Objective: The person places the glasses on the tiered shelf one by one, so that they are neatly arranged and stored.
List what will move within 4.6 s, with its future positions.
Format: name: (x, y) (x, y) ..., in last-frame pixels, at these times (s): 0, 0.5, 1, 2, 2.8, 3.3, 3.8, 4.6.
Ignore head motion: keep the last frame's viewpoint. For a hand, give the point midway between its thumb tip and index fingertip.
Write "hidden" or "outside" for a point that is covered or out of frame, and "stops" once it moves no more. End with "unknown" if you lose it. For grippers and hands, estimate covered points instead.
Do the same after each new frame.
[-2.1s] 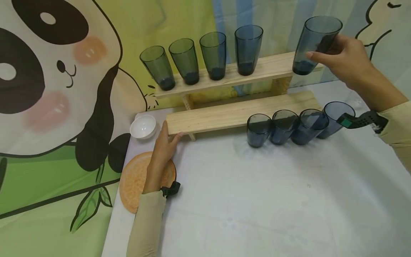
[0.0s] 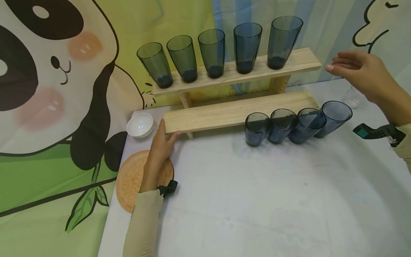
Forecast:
short blue glass: (333, 118) (333, 118) (333, 117) (333, 118) (356, 100) (346, 83) (296, 78) (200, 104)

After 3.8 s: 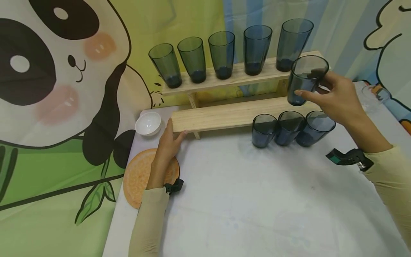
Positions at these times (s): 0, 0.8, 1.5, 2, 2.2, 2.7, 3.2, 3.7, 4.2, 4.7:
short blue glass: (306, 80) (208, 104) (176, 106) stops
right hand: (303, 82) (205, 106) (174, 105) (170, 107) (170, 107) (177, 107) (214, 108) (297, 104) (321, 121) (314, 133)

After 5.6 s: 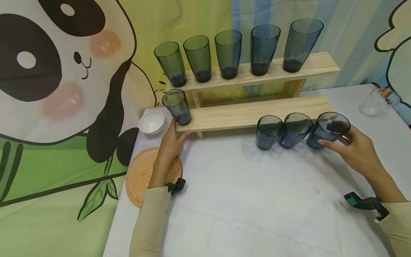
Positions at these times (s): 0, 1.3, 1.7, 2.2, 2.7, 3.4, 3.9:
short blue glass: (328, 131) (289, 86) (251, 90) (215, 104) (204, 104) (201, 104) (201, 104)
right hand: (326, 133) (286, 90) (248, 93) (212, 102) (202, 102) (199, 102) (208, 99)

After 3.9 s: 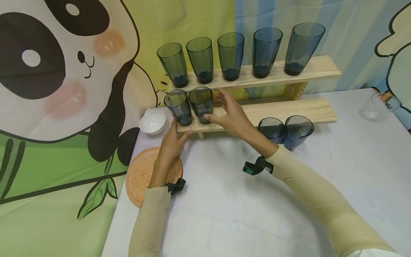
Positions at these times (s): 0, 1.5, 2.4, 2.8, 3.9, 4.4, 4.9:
short blue glass: (297, 131) (296, 132) (296, 133) (306, 123) (258, 90) (234, 103) (229, 103)
right hand: (210, 100) (296, 132) (294, 135) (306, 125) (258, 91) (235, 103) (230, 103)

